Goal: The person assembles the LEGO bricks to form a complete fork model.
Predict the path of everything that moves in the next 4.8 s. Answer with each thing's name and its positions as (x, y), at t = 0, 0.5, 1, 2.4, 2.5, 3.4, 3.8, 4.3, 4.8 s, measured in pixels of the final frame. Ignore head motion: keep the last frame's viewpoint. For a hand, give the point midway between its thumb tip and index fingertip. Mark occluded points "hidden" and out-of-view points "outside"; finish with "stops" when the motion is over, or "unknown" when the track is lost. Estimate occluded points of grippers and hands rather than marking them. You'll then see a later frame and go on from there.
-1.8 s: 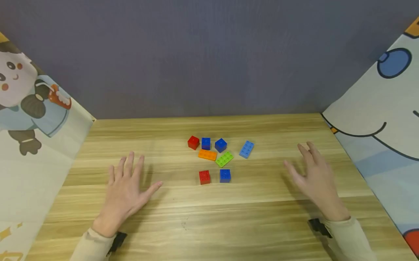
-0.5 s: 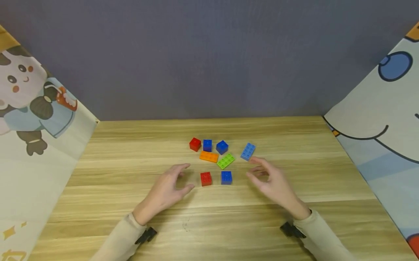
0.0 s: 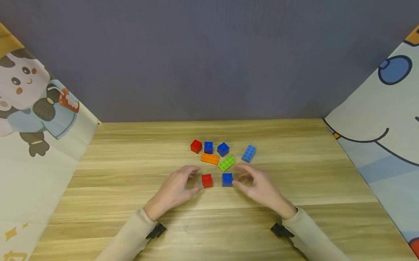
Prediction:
blue square brick: (227, 180) (227, 180) (227, 180) (228, 174) (227, 174) (223, 172) (220, 171) (214, 171) (212, 172)
right hand: (235, 177) (232, 180) (231, 181) (232, 176) (231, 175) (227, 173) (224, 172) (218, 171) (214, 173)

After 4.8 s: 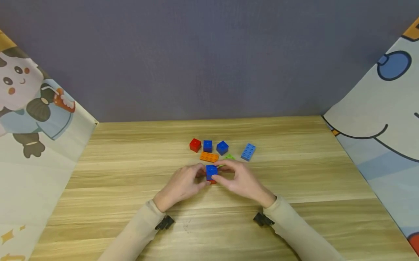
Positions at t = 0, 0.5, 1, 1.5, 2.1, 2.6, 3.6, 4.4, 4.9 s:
red square brick: (212, 181) (212, 181) (212, 181) (212, 180) (212, 180) (212, 181) (208, 180) (196, 178) (185, 176)
blue square brick: (211, 172) (212, 173) (211, 173) (211, 172) (211, 172) (211, 172) (207, 171) (195, 169) (182, 167)
left hand: (210, 180) (210, 180) (210, 179) (210, 174) (211, 173) (212, 173) (206, 172) (194, 170) (181, 168)
right hand: (214, 173) (213, 174) (213, 173) (213, 173) (213, 173) (214, 173) (221, 170) (231, 162) (228, 161)

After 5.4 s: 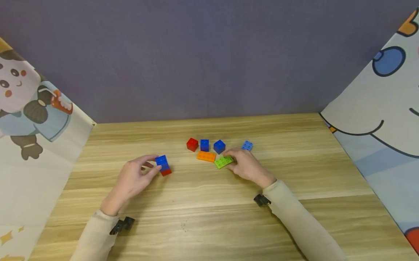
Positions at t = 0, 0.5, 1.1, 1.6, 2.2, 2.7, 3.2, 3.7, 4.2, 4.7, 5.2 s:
lime green flat brick: (224, 162) (224, 162) (224, 162) (226, 170) (228, 174) stops
left hand: (159, 162) (154, 161) (154, 162) (154, 161) (154, 162) (156, 161) (156, 158) (171, 157) (192, 158) (205, 158) (211, 155)
right hand: (225, 162) (227, 162) (228, 164) (230, 171) (232, 176) stops

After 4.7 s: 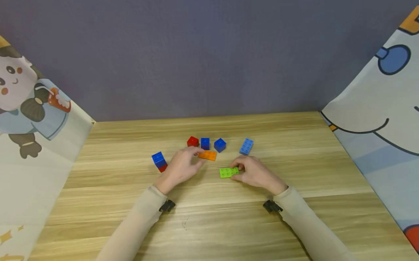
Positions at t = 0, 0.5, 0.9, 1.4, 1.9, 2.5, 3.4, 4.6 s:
orange flat brick: (208, 155) (207, 155) (208, 155) (209, 156) (206, 161) (209, 172) stops
left hand: (206, 157) (211, 154) (214, 156) (214, 156) (211, 162) (214, 173) (213, 175) (217, 175)

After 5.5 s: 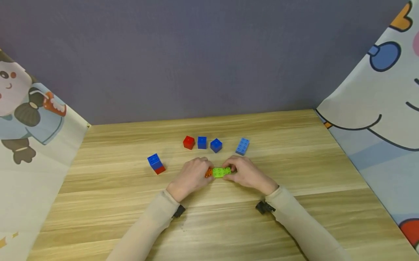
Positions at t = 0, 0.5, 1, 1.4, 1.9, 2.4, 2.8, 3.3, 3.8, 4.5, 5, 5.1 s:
blue square brick: (216, 145) (216, 145) (216, 145) (216, 145) (216, 145) (218, 147) (220, 151) (223, 155) (225, 164) (227, 168) stops
right hand: (224, 175) (223, 164) (220, 145) (218, 146) (218, 145) (221, 147) (224, 151) (226, 155) (229, 163) (231, 168) stops

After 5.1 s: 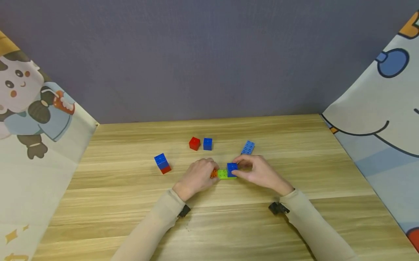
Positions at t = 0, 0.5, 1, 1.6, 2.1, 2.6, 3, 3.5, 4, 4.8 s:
right hand: (234, 170) (234, 172) (235, 171) (234, 173) (234, 173) (234, 172) (232, 170) (228, 158) (223, 149) (212, 143)

